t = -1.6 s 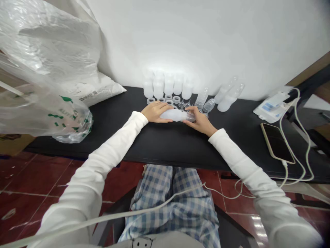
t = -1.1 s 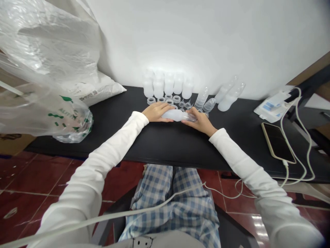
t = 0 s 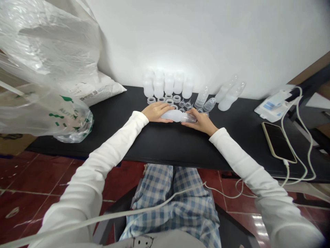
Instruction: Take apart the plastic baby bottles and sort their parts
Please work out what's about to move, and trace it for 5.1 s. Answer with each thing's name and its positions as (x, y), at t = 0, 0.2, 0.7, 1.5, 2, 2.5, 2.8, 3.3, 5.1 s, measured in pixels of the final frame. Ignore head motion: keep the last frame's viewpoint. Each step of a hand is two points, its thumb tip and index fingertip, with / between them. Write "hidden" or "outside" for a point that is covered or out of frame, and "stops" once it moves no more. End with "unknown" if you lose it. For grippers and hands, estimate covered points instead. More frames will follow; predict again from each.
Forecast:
left hand: (171, 122)/(174, 108) (172, 122)/(175, 108) (171, 121)/(172, 108) (177, 119)/(179, 106) (177, 120)/(177, 107) (178, 119)/(178, 105) (176, 120)/(176, 107) (177, 119)/(176, 105) (148, 99)/(147, 94)
right hand: (181, 123)/(186, 115) (182, 120)/(188, 118) (182, 122)/(184, 110) (192, 101)/(190, 119) (189, 108)/(190, 111) (193, 103)/(194, 112) (186, 113)/(188, 109) (190, 108)/(191, 109) unknown

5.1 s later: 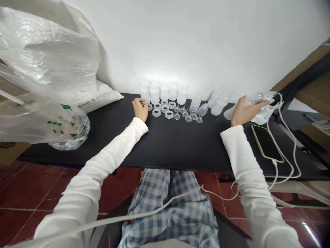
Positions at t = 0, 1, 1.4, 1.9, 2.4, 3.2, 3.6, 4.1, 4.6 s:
translucent screw collar ring: (149, 107) (149, 107) (149, 107) (149, 106) (151, 102) (172, 112) (177, 112) stops
clear silicone nipple: (188, 118) (188, 118) (188, 118) (188, 118) (188, 117) (178, 114) stops
left hand: (145, 105)/(143, 101) (150, 108)/(146, 102) (150, 109)/(149, 103) (149, 110)/(148, 105) (156, 98)/(154, 99) (176, 109)/(176, 109) (177, 111)/(177, 110) (181, 119)/(179, 112) (179, 117)/(174, 112)

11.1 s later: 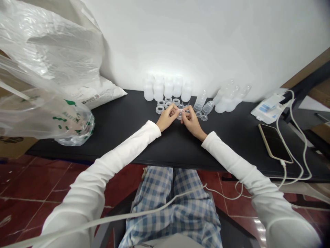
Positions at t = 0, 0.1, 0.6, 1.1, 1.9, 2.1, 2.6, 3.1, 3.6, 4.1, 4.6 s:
translucent screw collar ring: (180, 112) (180, 112) (180, 114) (179, 114) (180, 114) (180, 114) (180, 114) (177, 114) (181, 112) (181, 115) (175, 118)
left hand: (183, 110)/(178, 113) (183, 110)/(178, 113) (182, 113)/(177, 114) (182, 114)/(177, 114) (183, 116)/(177, 114) (183, 116)/(177, 114) (182, 114)/(177, 113) (181, 114)/(178, 109) (172, 105)/(174, 104) (149, 99)/(138, 85) (152, 98)/(145, 92)
right hand: (181, 112)/(183, 114) (180, 112)/(183, 114) (179, 112)/(184, 115) (179, 113)/(184, 115) (178, 115)/(184, 115) (178, 114)/(184, 115) (179, 113)/(184, 114) (179, 114)/(181, 111) (186, 109)/(187, 112) (184, 110)/(187, 114) (176, 118)/(178, 116)

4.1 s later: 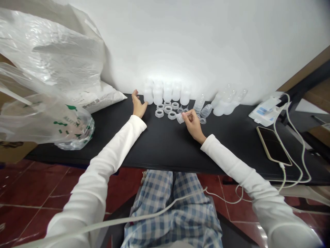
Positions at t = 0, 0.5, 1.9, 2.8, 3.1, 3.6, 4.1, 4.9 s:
clear silicone nipple: (184, 116) (177, 120) (184, 114) (185, 115) (185, 115) (184, 118) (184, 116) (185, 115)
frosted baby bottle body: (148, 95) (147, 95) (167, 115) stops
left hand: (148, 102)/(138, 89) (151, 102)/(144, 96) (165, 121)/(168, 110) stops
right hand: (183, 113)/(186, 117) (175, 121)/(177, 119) (183, 117)/(182, 114) (184, 118)/(182, 111) (183, 118)/(182, 112) (184, 116)/(184, 121) (182, 119)/(180, 114) (182, 118)/(181, 113)

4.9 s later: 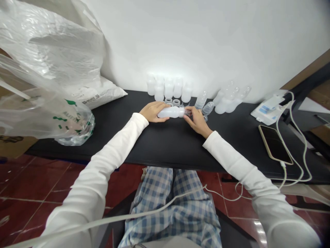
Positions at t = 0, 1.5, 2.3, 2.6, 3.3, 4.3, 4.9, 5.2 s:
clear dome bottle cap: (209, 107) (210, 106) (202, 106) (196, 109) (192, 111) (192, 114) stops
right hand: (183, 116)/(183, 110) (208, 102)/(208, 99) (207, 103)/(204, 100) (198, 107)/(196, 104) (186, 116)/(188, 108) (190, 110)/(191, 119) (182, 120)/(183, 109) (183, 119)/(186, 111)

